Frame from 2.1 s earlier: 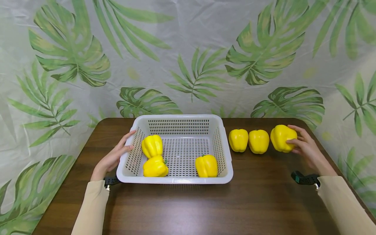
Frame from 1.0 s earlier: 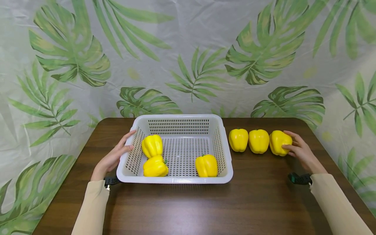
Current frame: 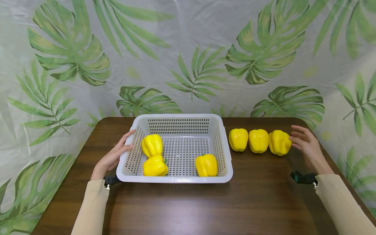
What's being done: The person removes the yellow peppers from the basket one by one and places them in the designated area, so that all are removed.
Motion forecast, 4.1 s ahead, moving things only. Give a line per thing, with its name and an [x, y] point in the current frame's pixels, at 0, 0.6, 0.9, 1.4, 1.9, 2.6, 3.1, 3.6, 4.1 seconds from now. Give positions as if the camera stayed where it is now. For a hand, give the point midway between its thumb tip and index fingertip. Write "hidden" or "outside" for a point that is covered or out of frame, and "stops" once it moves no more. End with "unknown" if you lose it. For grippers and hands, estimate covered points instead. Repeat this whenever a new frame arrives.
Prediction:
right hand: [292, 131] [277, 127] [264, 127] [245, 129] [225, 136] [204, 150] [200, 157] [200, 162] [200, 162]

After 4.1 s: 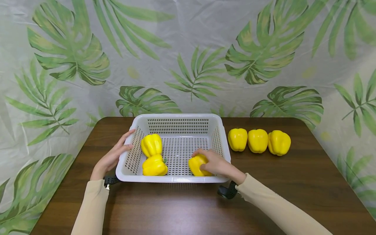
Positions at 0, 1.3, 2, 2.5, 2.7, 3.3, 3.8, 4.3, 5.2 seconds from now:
yellow bell pepper: [200, 166] [202, 152] [216, 145] [226, 143] [231, 142] [244, 146] [247, 156] [245, 162] [245, 163]
right hand: [200, 162] [203, 144] [217, 137] [229, 135] [234, 135] [248, 138] [250, 148] [248, 154] [247, 152]

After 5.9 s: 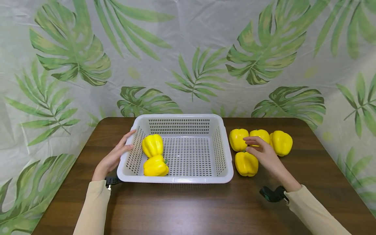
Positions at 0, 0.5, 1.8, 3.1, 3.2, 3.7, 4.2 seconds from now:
right hand: [247, 142] [233, 138] [189, 135] [157, 141] [156, 141] [152, 142] [156, 140]

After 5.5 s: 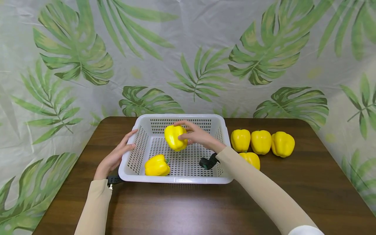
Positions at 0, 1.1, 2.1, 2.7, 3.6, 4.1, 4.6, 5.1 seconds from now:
yellow bell pepper: [176, 138] [198, 136] [225, 137] [237, 138] [255, 147] [269, 152] [275, 159] [273, 165]
right hand: [179, 131] [203, 129] [230, 130] [243, 131] [262, 139] [274, 144] [280, 151] [279, 156]

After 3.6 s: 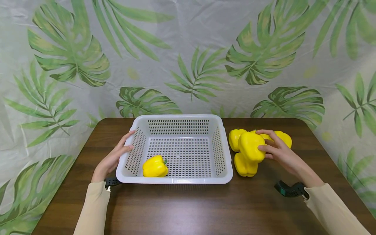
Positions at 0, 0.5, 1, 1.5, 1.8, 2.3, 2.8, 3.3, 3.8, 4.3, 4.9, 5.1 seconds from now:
yellow bell pepper: [252, 147] [266, 152] [272, 159] [270, 164] stops
right hand: [259, 139] [271, 143] [277, 150] [276, 155] [274, 157] [275, 158] [278, 153] [275, 145] [258, 139] [237, 135] [208, 136] [200, 137]

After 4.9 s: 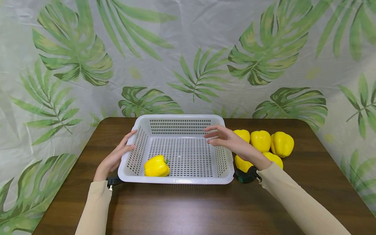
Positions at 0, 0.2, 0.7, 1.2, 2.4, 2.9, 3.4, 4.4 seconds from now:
yellow bell pepper: [157, 166] [157, 166] [157, 166] [157, 166] [156, 167] [172, 156] [173, 154] [174, 153]
right hand: [209, 136] [201, 137] [184, 142] [172, 148] [158, 160] [171, 148] [174, 144] [175, 146]

